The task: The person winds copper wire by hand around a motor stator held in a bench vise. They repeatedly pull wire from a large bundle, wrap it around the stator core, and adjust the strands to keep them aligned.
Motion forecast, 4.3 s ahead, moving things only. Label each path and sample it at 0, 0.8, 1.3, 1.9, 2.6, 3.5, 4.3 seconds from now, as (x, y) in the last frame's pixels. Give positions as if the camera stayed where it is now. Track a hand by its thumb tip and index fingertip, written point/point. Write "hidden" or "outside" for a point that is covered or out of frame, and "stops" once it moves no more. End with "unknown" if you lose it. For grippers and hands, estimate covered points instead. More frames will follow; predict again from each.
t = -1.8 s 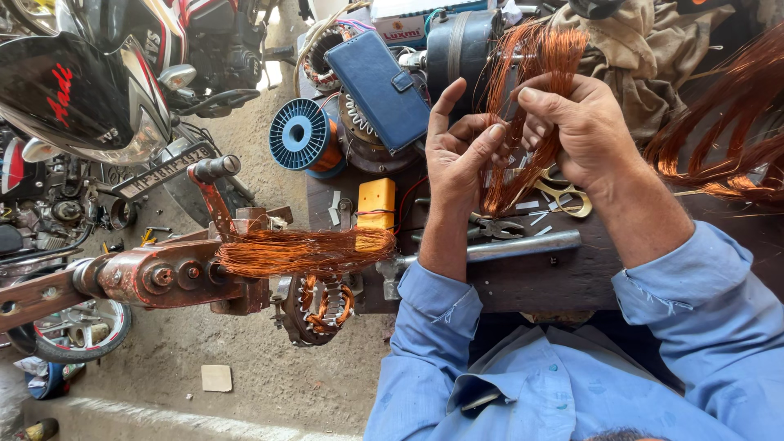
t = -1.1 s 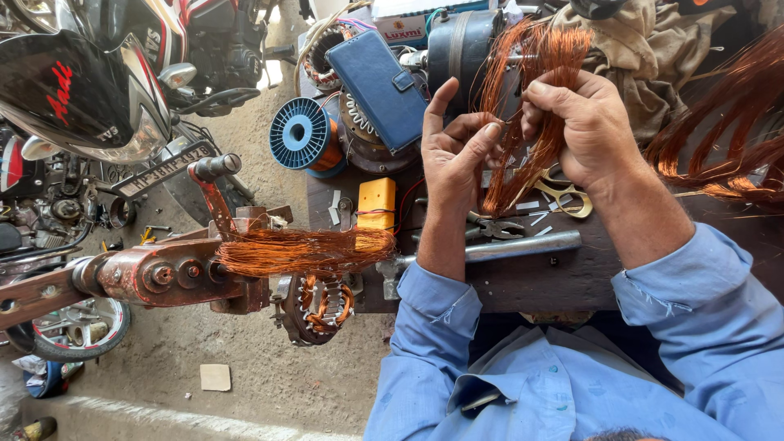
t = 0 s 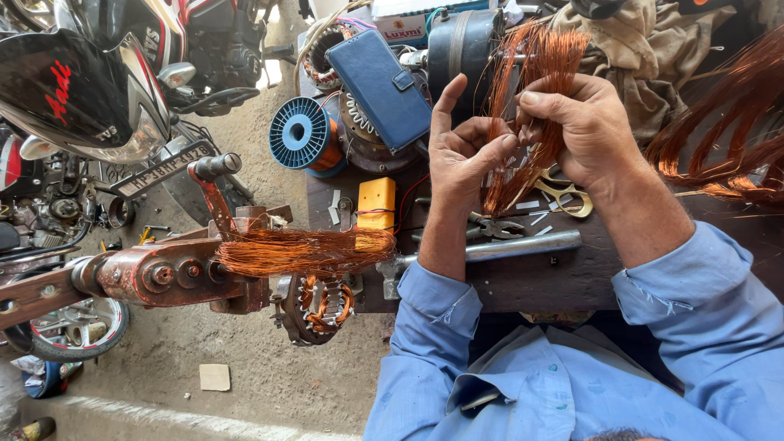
copper wire coil bundle: (534, 110) (530, 113) (528, 112) (525, 113) (514, 120) stops
left hand: (509, 141)/(460, 79) (500, 140)/(455, 82) (494, 138)/(449, 82) (483, 135)/(440, 81) (475, 145)/(435, 92) (479, 149)/(436, 93) (481, 150)/(437, 92)
right hand: (531, 96)/(531, 96) (523, 103)/(521, 100) (522, 105)/(522, 102) (537, 111)/(531, 106) (526, 111)/(515, 103) (517, 106)/(515, 106) (510, 112)/(506, 112)

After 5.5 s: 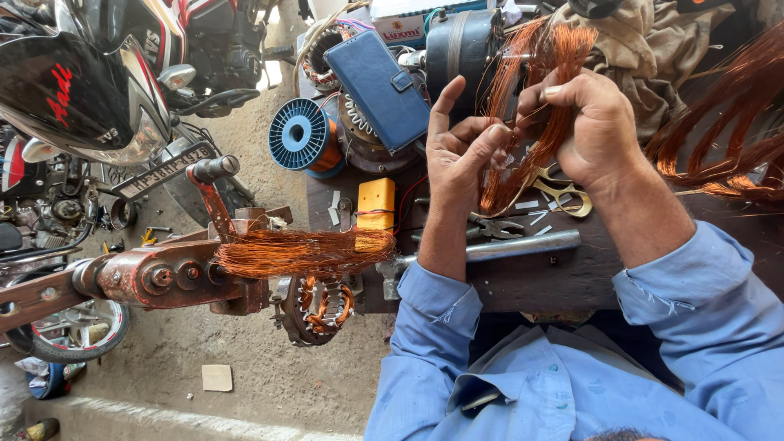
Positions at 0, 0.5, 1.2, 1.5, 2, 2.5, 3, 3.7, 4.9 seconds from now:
copper wire coil bundle: (537, 110) (534, 111) (529, 116) (527, 119) (528, 117) (529, 118) (524, 119) (529, 119) (522, 128)
left hand: (498, 133)/(459, 82) (510, 139)/(465, 81) (493, 139)/(449, 87) (497, 142)/(450, 87) (492, 139)/(444, 85) (492, 138)/(447, 85) (492, 141)/(450, 89) (481, 138)/(437, 89) (485, 151)/(439, 94)
right hand: (557, 89)/(547, 88) (531, 93)/(527, 88) (530, 102)/(522, 96) (518, 112)/(518, 110) (538, 106)/(529, 102) (520, 109)/(518, 108) (518, 115)/(514, 107) (544, 109)/(535, 99) (523, 114)/(512, 103)

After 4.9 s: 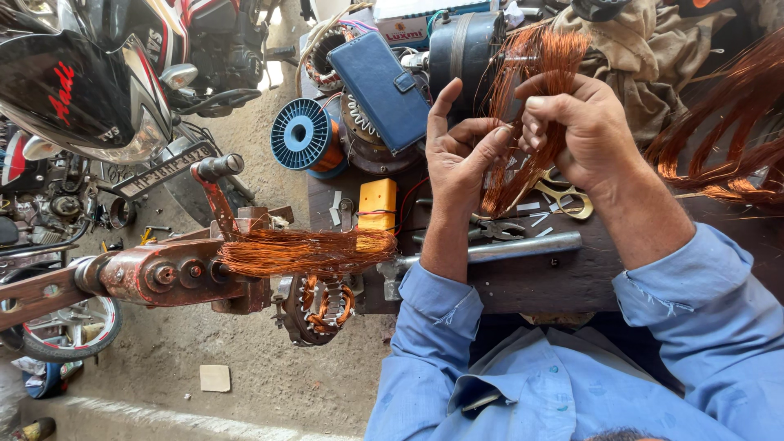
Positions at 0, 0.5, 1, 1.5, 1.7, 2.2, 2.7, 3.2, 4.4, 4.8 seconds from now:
copper wire coil bundle: (534, 113) (535, 115) (532, 115) (531, 117) (528, 117) (529, 120) (532, 125) (531, 127) (453, 127) (434, 122)
left hand: (500, 135)/(457, 84) (501, 136)/(454, 84) (490, 134)/(445, 87) (490, 135)/(447, 86) (483, 134)/(440, 87) (489, 139)/(445, 90) (498, 147)/(451, 92) (487, 145)/(439, 93) (409, 141)/(355, 80) (397, 146)/(335, 73)
right hand: (535, 100)/(524, 90) (534, 93)/(530, 97) (529, 97)/(525, 101) (517, 120)/(513, 112) (516, 122)/(514, 120) (524, 111)/(518, 108) (522, 108)/(519, 102) (521, 118)/(521, 115) (457, 89)/(453, 88) (427, 77)/(426, 77)

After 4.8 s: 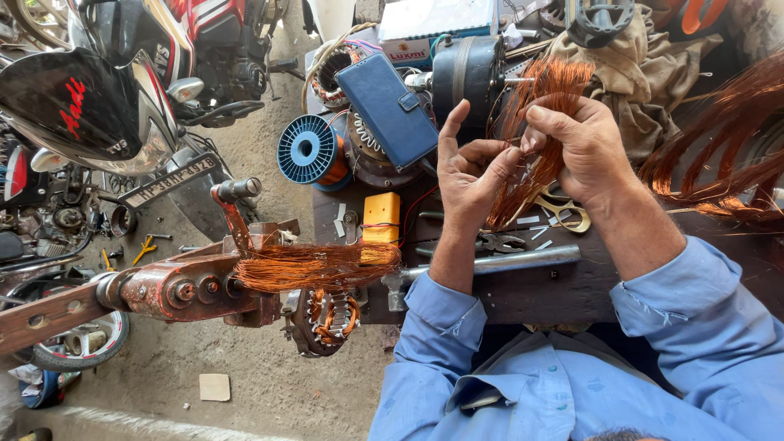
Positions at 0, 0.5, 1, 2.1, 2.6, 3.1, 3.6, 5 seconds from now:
copper wire coil bundle: (539, 140) (527, 127) (511, 111) (478, 62) (466, 20) outside outside outside
left hand: (514, 155)/(464, 105) (493, 138)/(449, 97) (482, 124)/(435, 78) (444, 82)/(394, 31) (416, 37)/outside (400, 6)/outside outside outside
right hand: (537, 111)/(535, 111) (539, 108)/(533, 100) (508, 89)/(506, 86) (473, 32)/(470, 37) outside outside outside outside

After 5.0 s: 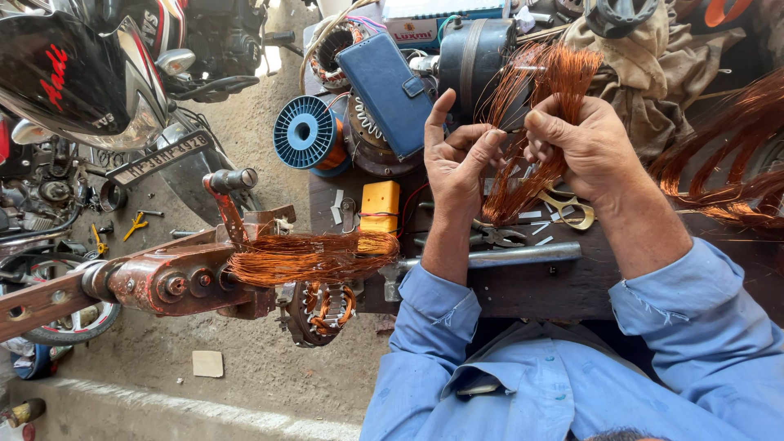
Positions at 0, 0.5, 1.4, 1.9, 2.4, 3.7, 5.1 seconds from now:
copper wire coil bundle: (540, 127) (539, 116) (547, 103) (542, 120) (537, 118) (521, 128) (495, 100)
left hand: (493, 137)/(450, 92) (500, 130)/(461, 83) (503, 116)/(458, 68) (509, 137)/(463, 83) (490, 128)/(441, 80) (487, 144)/(439, 87) (450, 115)/(412, 65)
right hand: (535, 112)/(537, 117) (534, 102)/(530, 101) (569, 84)/(556, 83) (538, 96)/(535, 95) (532, 100)/(530, 101) (507, 131)/(506, 126) (489, 103)/(482, 92)

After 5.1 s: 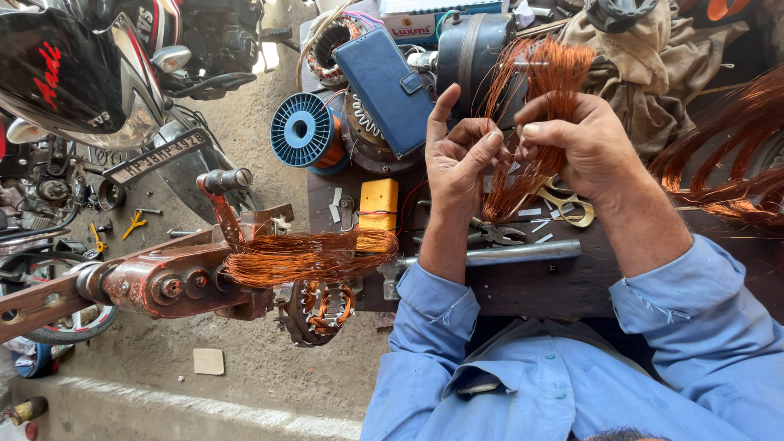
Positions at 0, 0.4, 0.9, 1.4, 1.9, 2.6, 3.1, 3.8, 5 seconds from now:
copper wire coil bundle: (538, 124) (534, 113) (528, 102) (529, 94) (528, 80) (525, 63) (522, 58) (525, 41) (509, 8)
left hand: (493, 138)/(453, 88) (496, 127)/(457, 77) (496, 122)/(457, 69) (491, 109)/(448, 60) (484, 92)/(440, 47) (501, 84)/(453, 31) (496, 77)/(451, 24) (480, 53)/(438, 13) (463, 20)/outside
right hand: (532, 126)/(524, 115) (521, 115)/(517, 106) (516, 101)/(515, 94) (511, 100)/(510, 93) (515, 84)/(515, 81) (519, 53)/(517, 50) (517, 38)/(511, 34) (526, 17)/(524, 20) outside

